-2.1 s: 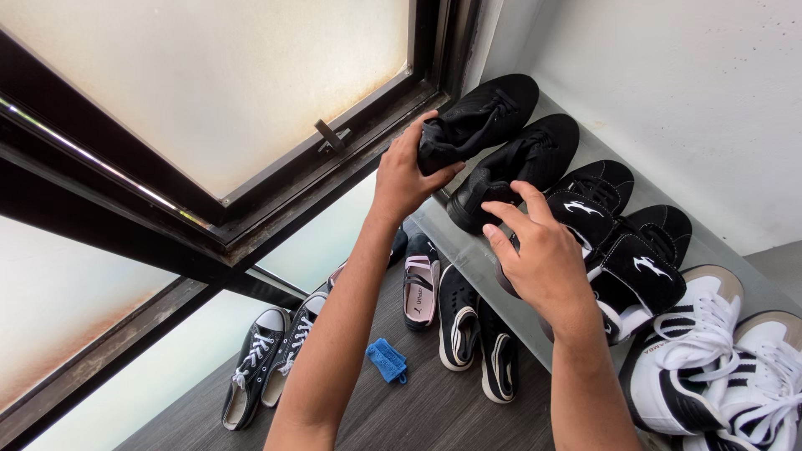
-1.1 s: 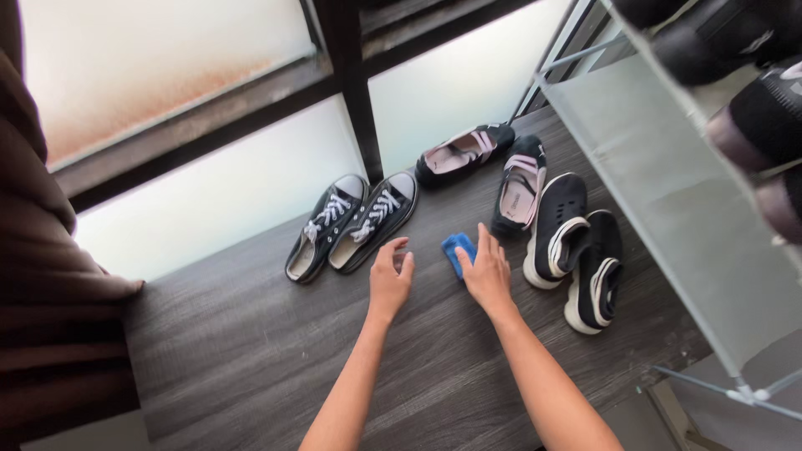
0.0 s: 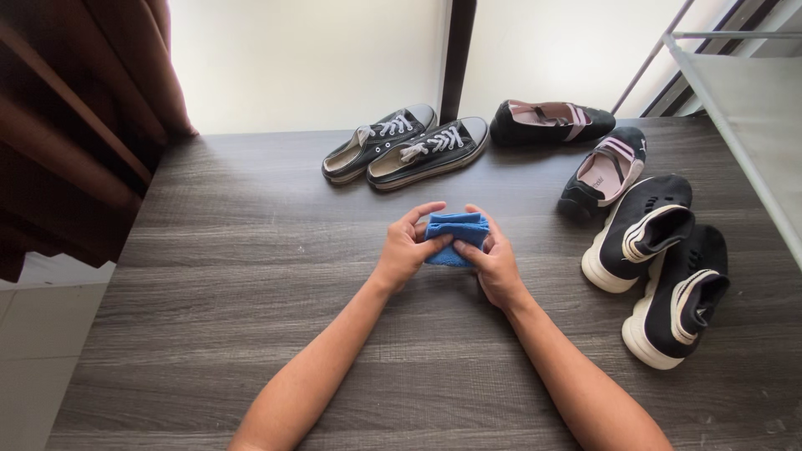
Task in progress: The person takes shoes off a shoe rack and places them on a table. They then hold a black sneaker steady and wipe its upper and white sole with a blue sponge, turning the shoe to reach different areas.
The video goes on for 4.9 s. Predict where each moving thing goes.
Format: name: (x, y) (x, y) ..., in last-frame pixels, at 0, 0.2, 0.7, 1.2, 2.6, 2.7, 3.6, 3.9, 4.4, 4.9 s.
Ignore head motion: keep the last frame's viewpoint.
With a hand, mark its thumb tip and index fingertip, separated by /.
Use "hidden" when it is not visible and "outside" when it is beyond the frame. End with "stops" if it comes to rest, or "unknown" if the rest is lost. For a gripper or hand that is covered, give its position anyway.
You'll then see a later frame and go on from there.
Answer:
folded blue sponge cloth: (455, 237) (454, 246) (460, 252) (469, 246) (735, 362) (726, 357) (738, 347) (730, 347) (497, 272) (479, 218)
black sneaker with white sole and striped collar: (678, 296) (678, 296) (678, 296) (678, 296) (678, 296) (690, 290) (679, 289) (674, 294) (471, 246) (436, 218)
left hand: (448, 238)/(444, 204) (444, 247)/(452, 231) (440, 252)/(452, 252) (440, 259)/(454, 235) (675, 336)/(671, 270) (657, 325)/(666, 268) (636, 312)/(640, 265) (627, 291)/(633, 267) (414, 245)/(421, 248) (398, 224)/(402, 207)
right hand: (459, 240)/(462, 211) (460, 243)/(456, 230) (469, 250)/(469, 249) (480, 244)/(480, 241) (728, 354)/(728, 351) (723, 352)/(718, 346) (747, 349)/(733, 339) (712, 339)/(711, 339) (480, 276)/(489, 270) (477, 213)/(481, 210)

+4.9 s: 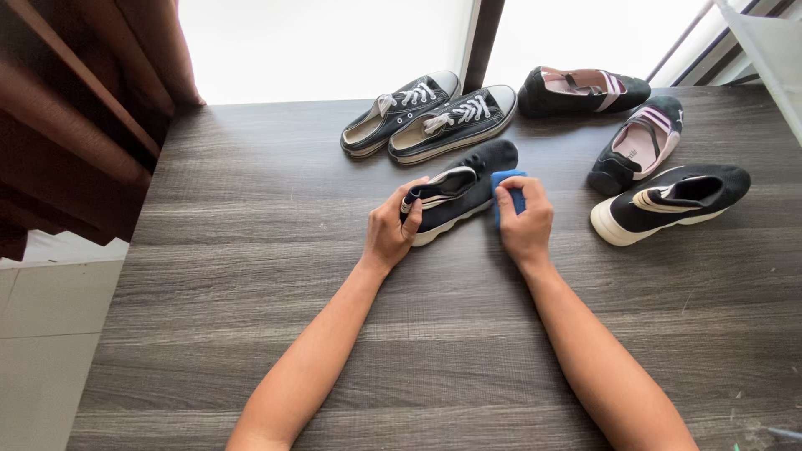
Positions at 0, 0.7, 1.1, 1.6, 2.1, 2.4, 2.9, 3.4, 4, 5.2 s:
folded blue sponge cloth: (508, 192) (490, 200) (489, 192) (500, 163) (474, 162) (443, 194) (430, 187) (457, 160) (497, 132) (474, 160)
black sneaker with white sole and striped collar: (460, 192) (459, 189) (468, 188) (460, 200) (450, 178) (421, 134) (412, 142) (453, 158) (458, 163) (451, 112)
left hand: (420, 199)/(422, 180) (456, 186)/(440, 181) (452, 196)/(436, 201) (440, 197)/(430, 206) (431, 183)/(427, 189) (411, 143)/(413, 158) (394, 141)/(401, 161) (435, 172)/(426, 181) (441, 186)/(427, 190) (439, 116)/(435, 132)
right hand: (499, 187)/(504, 183) (482, 199)/(487, 197) (479, 195)/(486, 193) (490, 169)/(492, 171) (469, 159)/(468, 155) (433, 196)/(434, 190) (422, 195)/(425, 191) (448, 165)/(448, 163) (487, 133)/(488, 132) (470, 172)/(469, 166)

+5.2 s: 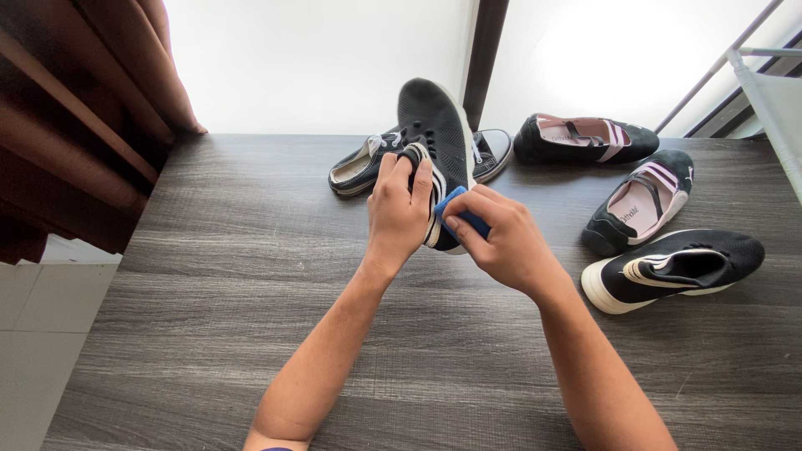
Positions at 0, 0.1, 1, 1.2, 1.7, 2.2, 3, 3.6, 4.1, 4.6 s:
folded blue sponge cloth: (459, 209) (471, 195) (449, 205) (497, 175) (496, 173) (519, 171) (447, 202) (462, 230) (463, 260) (512, 243)
black sneaker with white sole and striped collar: (437, 159) (435, 160) (409, 144) (458, 164) (472, 172) (497, 167) (403, 150) (417, 149) (442, 262) (440, 272)
left hand: (426, 162)/(424, 175) (432, 165)/(429, 174) (406, 156)/(411, 171) (449, 178)/(450, 184) (459, 192)/(457, 188) (480, 216)/(473, 202) (398, 147)/(403, 161) (413, 158)/(418, 176) (432, 264)/(425, 258) (433, 272)/(425, 259)
right hand: (454, 221)/(453, 215) (463, 203)/(464, 196) (442, 216)/(445, 209) (487, 178)/(488, 175) (485, 181)/(488, 177) (504, 170)/(506, 169) (439, 215)/(442, 211) (451, 236)/(454, 234) (459, 265)/(459, 264) (507, 233)/(507, 230)

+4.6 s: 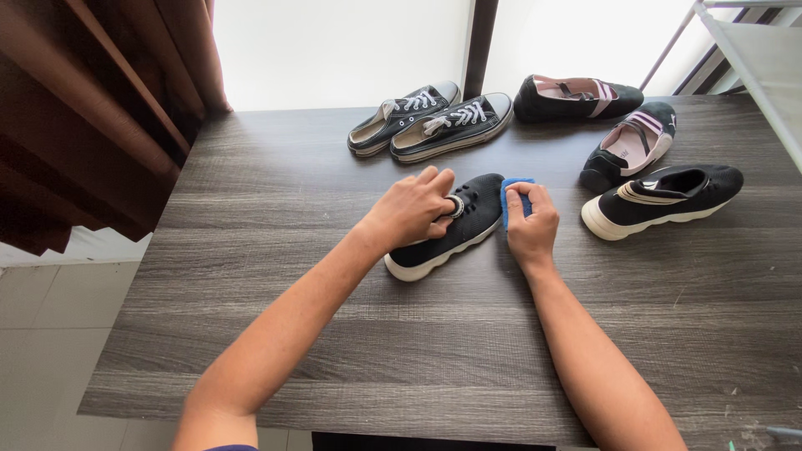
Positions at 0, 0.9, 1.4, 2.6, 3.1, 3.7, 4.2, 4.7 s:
folded blue sponge cloth: (516, 197) (506, 203) (501, 194) (478, 200) (470, 185) (491, 173) (480, 175) (472, 183)
black sneaker with white sole and striped collar: (451, 227) (453, 216) (449, 210) (453, 229) (448, 213) (455, 197) (450, 194) (447, 191)
left hand: (445, 226)/(437, 215) (443, 196)/(425, 194) (434, 205)/(422, 212) (456, 233)/(443, 235) (443, 209)/(433, 203) (451, 198)/(439, 200) (437, 185)/(426, 190) (434, 189)/(421, 196)
right hand: (511, 187)/(511, 185) (497, 200)/(499, 198) (487, 195)/(488, 193) (472, 204)/(472, 203) (463, 191)/(463, 188) (486, 177)/(488, 173) (470, 184)/(471, 183) (464, 189)/(465, 186)

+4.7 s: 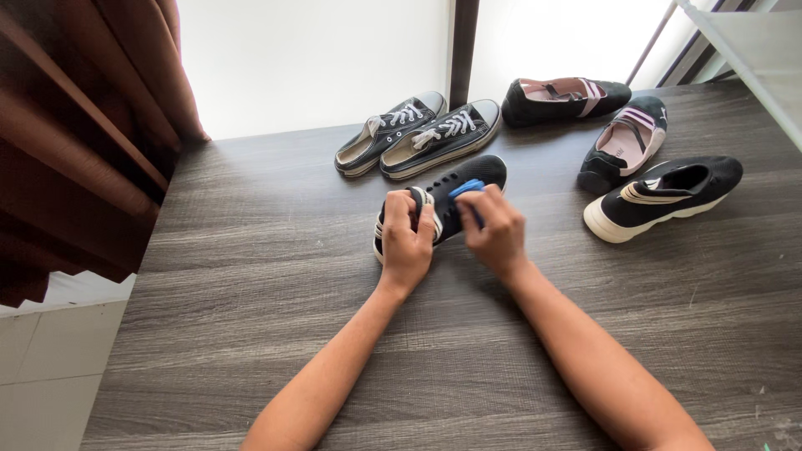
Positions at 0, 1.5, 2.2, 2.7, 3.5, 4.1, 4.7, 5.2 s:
folded blue sponge cloth: (467, 194) (511, 181) (505, 189) (476, 206) (455, 225) (485, 198) (443, 228) (493, 197)
black sneaker with white sole and striped collar: (442, 204) (449, 223) (440, 223) (438, 228) (436, 227) (437, 228) (428, 225) (435, 230)
left hand: (429, 204)/(416, 212) (439, 205)/(426, 201) (422, 250)/(396, 192) (405, 223)/(400, 209) (391, 221)/(391, 228) (390, 226)/(380, 222) (369, 221)/(376, 231) (385, 227)/(389, 232)
right hand: (460, 200)/(461, 198) (501, 169)/(501, 167) (498, 185)/(499, 183) (464, 207)/(466, 204) (443, 233)/(443, 229) (472, 209)/(470, 209) (442, 242)/(439, 240) (480, 202)/(482, 200)

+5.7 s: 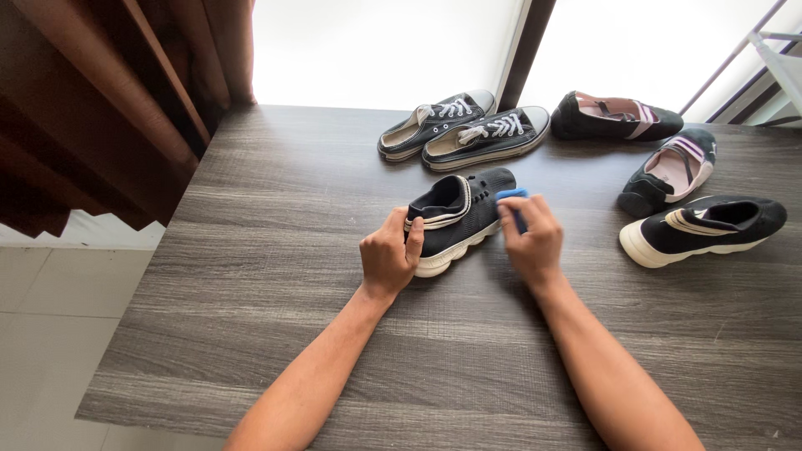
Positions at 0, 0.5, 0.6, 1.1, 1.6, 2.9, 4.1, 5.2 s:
folded blue sponge cloth: (513, 204) (509, 203) (498, 204) (508, 202) (511, 202) (458, 230) (445, 244) (444, 238)
left hand: (419, 215)/(415, 217) (418, 218)/(414, 212) (414, 215)/(411, 210) (408, 218)/(408, 215) (402, 212)/(406, 214) (421, 218)/(415, 216) (398, 203)/(401, 214) (406, 210)/(404, 213)
right hand: (497, 205)/(499, 200) (497, 203)/(499, 198) (483, 213)/(483, 209) (496, 206)/(498, 202) (495, 203)/(498, 200) (452, 246)/(450, 241) (449, 256)/(446, 249) (442, 255)/(439, 249)

